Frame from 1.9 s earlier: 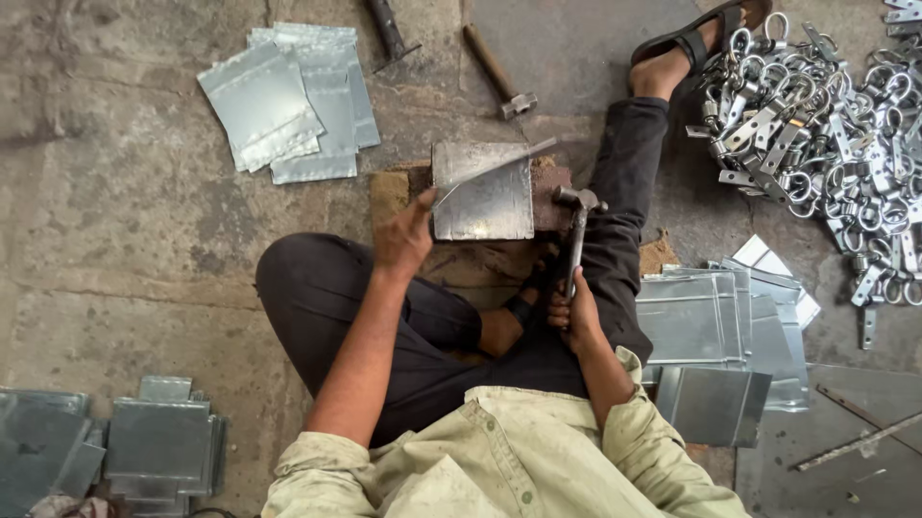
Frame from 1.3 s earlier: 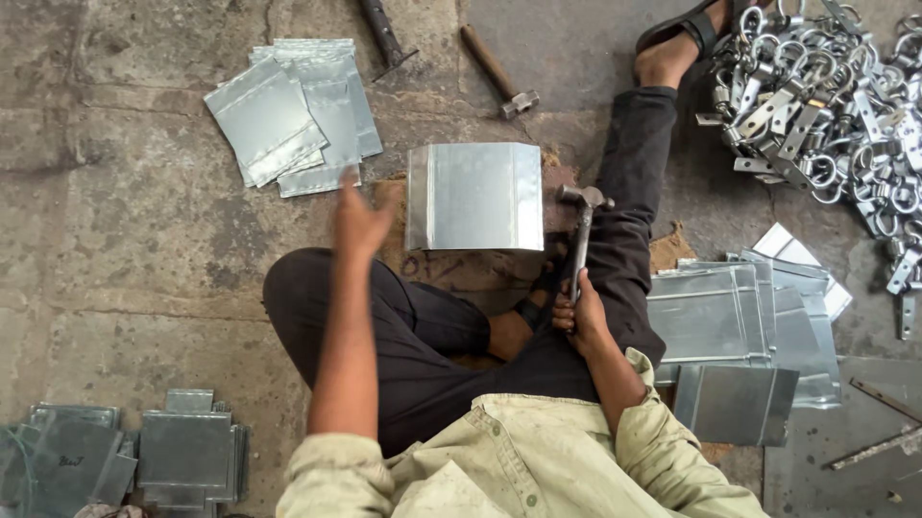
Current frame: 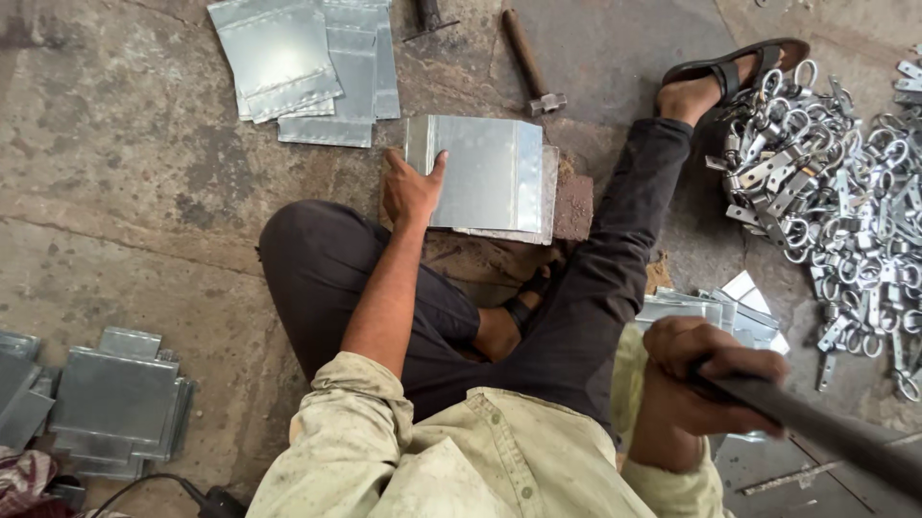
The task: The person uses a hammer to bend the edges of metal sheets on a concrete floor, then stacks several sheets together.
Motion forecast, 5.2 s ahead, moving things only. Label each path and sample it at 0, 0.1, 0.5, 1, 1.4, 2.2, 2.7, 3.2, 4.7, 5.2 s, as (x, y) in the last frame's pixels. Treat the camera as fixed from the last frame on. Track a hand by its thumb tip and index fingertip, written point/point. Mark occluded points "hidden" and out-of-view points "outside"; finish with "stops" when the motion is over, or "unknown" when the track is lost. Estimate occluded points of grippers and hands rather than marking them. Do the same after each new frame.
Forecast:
ball-peen hammer with metal handle: (807, 420) (776, 426) (658, 230) (565, 246) (850, 369) (650, 290) (843, 293) (707, 148) (559, 189) (583, 159)
galvanized sheet with bent flaps: (474, 174) (475, 173) (470, 161) (471, 163) (477, 175) (479, 181) (479, 185) (478, 192) (474, 181) (472, 182)
right hand: (746, 399)/(701, 350) (710, 375)/(675, 336) (646, 304)/(627, 312) (567, 295)/(561, 310) (775, 364)/(731, 314) (633, 304)/(610, 272) (774, 305)/(729, 269) (697, 236)/(664, 246) (571, 233)/(568, 245) (585, 219)/(574, 242)

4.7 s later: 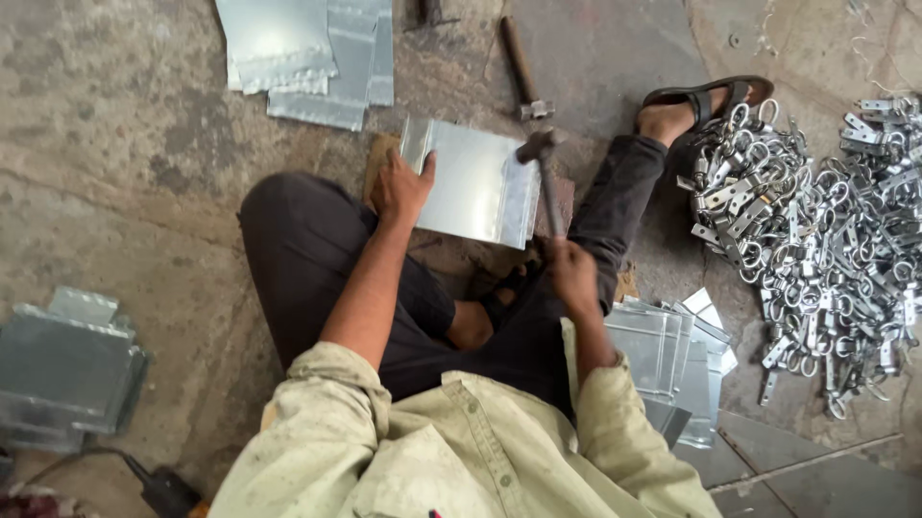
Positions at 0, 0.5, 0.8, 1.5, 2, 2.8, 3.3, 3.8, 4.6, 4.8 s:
ball-peen hammer with metal handle: (550, 199) (577, 173) (552, 191) (567, 231) (550, 230) (589, 226) (536, 251) (546, 255) (521, 236) (557, 258)
galvanized sheet with bent flaps: (468, 181) (465, 181) (466, 172) (470, 169) (464, 163) (454, 153) (469, 163) (463, 166) (464, 145) (467, 161)
left hand: (433, 159)/(390, 150) (429, 151)/(382, 142) (431, 150)/(387, 137) (435, 153)/(390, 139) (434, 151)/(389, 136) (424, 144)/(379, 125) (434, 159)/(389, 135) (429, 161)/(382, 139) (424, 148)/(380, 133) (435, 142)/(395, 93)
right hand: (557, 242)/(552, 253) (573, 230)/(560, 251) (575, 237)/(565, 255) (554, 267)/(545, 272) (555, 273)/(542, 288) (586, 295)/(564, 305) (534, 304)/(523, 317) (521, 296)/(522, 296) (521, 286)/(541, 265) (538, 309)/(557, 288)

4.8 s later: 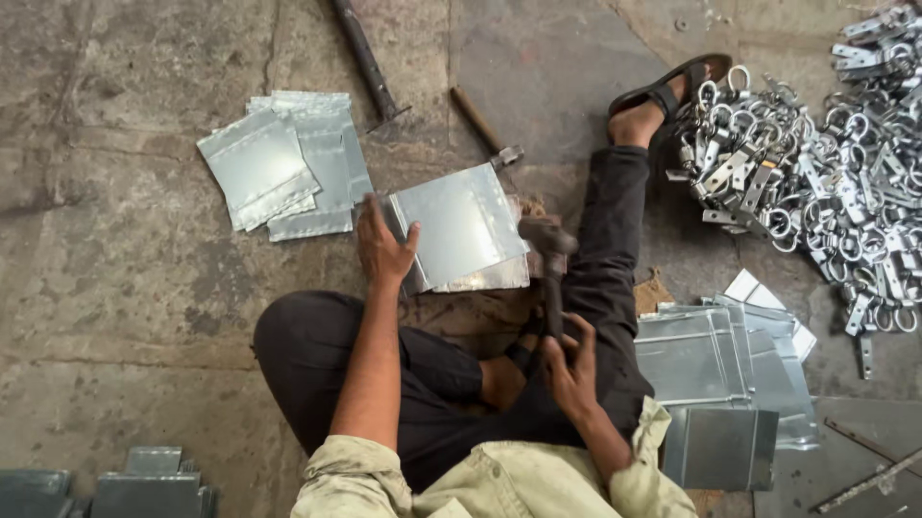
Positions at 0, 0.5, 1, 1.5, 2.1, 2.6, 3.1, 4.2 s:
ball-peen hammer with metal handle: (552, 285) (550, 272) (569, 288) (566, 297) (552, 305) (580, 288) (538, 292) (696, 271)
left hand: (415, 221)/(370, 195) (409, 219)/(369, 192) (411, 237)/(403, 233) (421, 265)/(412, 259) (397, 223)/(373, 219) (426, 224)/(387, 222) (430, 221)/(388, 223) (430, 218)/(381, 216)
right hand: (549, 339)/(563, 314) (553, 322)/(561, 307) (559, 319)/(560, 315) (556, 320)/(554, 328) (541, 321)/(544, 328) (547, 325)/(556, 323) (545, 319)/(542, 341) (663, 343)/(627, 329)

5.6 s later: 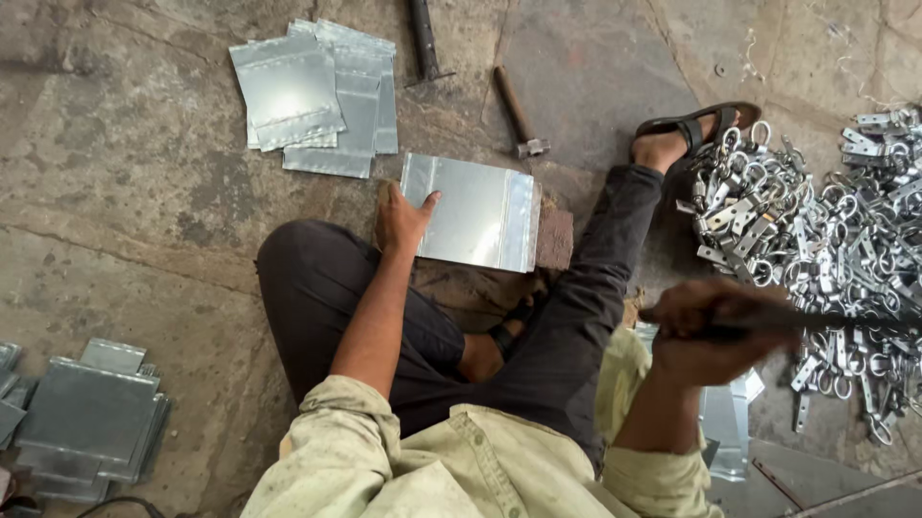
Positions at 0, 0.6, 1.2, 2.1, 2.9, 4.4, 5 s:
ball-peen hammer with metal handle: (821, 319) (798, 260) (641, 195) (780, 224) (552, 237) (631, 202) (597, 209)
left hand: (439, 196)/(393, 186) (439, 208)/(394, 200) (443, 207)/(398, 200) (434, 203)/(392, 201) (440, 215)/(396, 200) stops
right hand: (777, 338)/(716, 308) (774, 319)/(724, 283) (633, 263)/(611, 276) (670, 242)/(641, 238) (553, 257)/(540, 262) (613, 262)/(600, 287) (587, 267)/(576, 278)

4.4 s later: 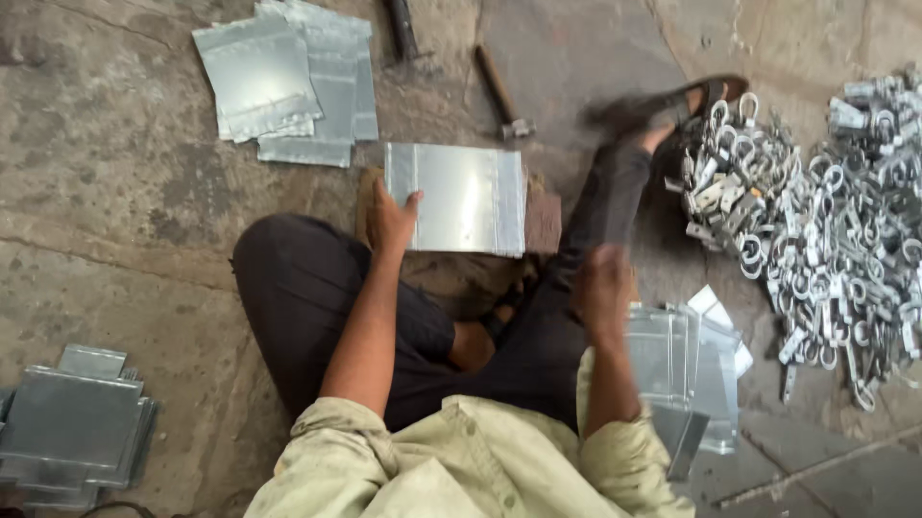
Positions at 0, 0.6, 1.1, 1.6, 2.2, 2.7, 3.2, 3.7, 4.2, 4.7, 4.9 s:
ball-peen hammer with metal handle: (617, 187) (582, 195) (568, 213) (563, 217) (592, 216) (518, 219) (533, 219) (544, 260) (516, 270) (516, 283) (539, 285)
left hand: (421, 199)/(378, 183) (420, 199)/(377, 184) (424, 203)/(385, 191) (421, 203)/(385, 190) (423, 202)/(385, 189) (420, 204)/(382, 190) (417, 205)/(382, 193) (414, 202)/(378, 192) (409, 202)/(376, 190) (409, 202)/(373, 189) (401, 205)/(379, 200)
right hand: (599, 249)/(587, 273) (574, 254)/(562, 265) (572, 273)/(560, 287) (573, 276)/(562, 289) (574, 267)/(556, 274) (531, 252)/(530, 259) (541, 264)/(535, 275) (541, 300)/(541, 308) (533, 306)/(535, 318) (530, 328)/(524, 343) (544, 332)/(534, 349)

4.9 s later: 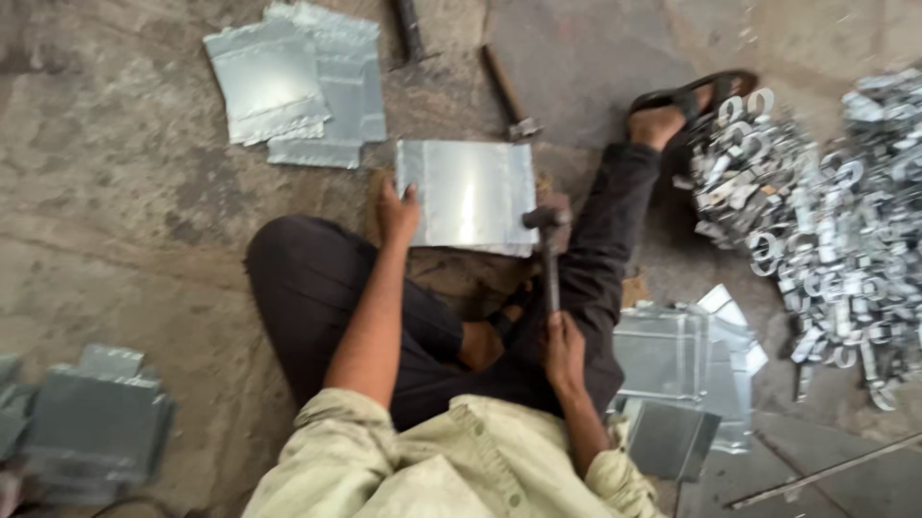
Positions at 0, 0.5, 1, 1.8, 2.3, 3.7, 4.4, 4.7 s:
ball-peen hammer with metal handle: (550, 266) (554, 288) (555, 279) (520, 225) stops
galvanized sheet with bent flaps: (465, 193) (473, 204) (467, 188) (274, 84) (187, 119) (188, 124) (192, 131) (194, 137)
flat galvanized sheet: (268, 79) (268, 79) (268, 79) (268, 79) (258, 93) (195, 128) (201, 138) hidden
flat galvanized sheet: (293, 127) (293, 127) (293, 127) (293, 127) (293, 127) (237, 71) (207, 74) (164, 62)
left hand: (413, 183)/(391, 178) (414, 198)/(399, 193) (405, 197)/(390, 194) (288, 87)/(242, 100) (221, 154)/(195, 148) (214, 158)/(183, 146) (200, 154)/(181, 139) (207, 147)/(167, 133)
right hand: (555, 312)/(545, 329) (539, 329)/(548, 342) (543, 308)/(564, 307) (297, 114)/(306, 113) (274, 139)/(274, 127) (303, 135)/(314, 125) (272, 154)/(280, 145) (313, 136)/(316, 136)

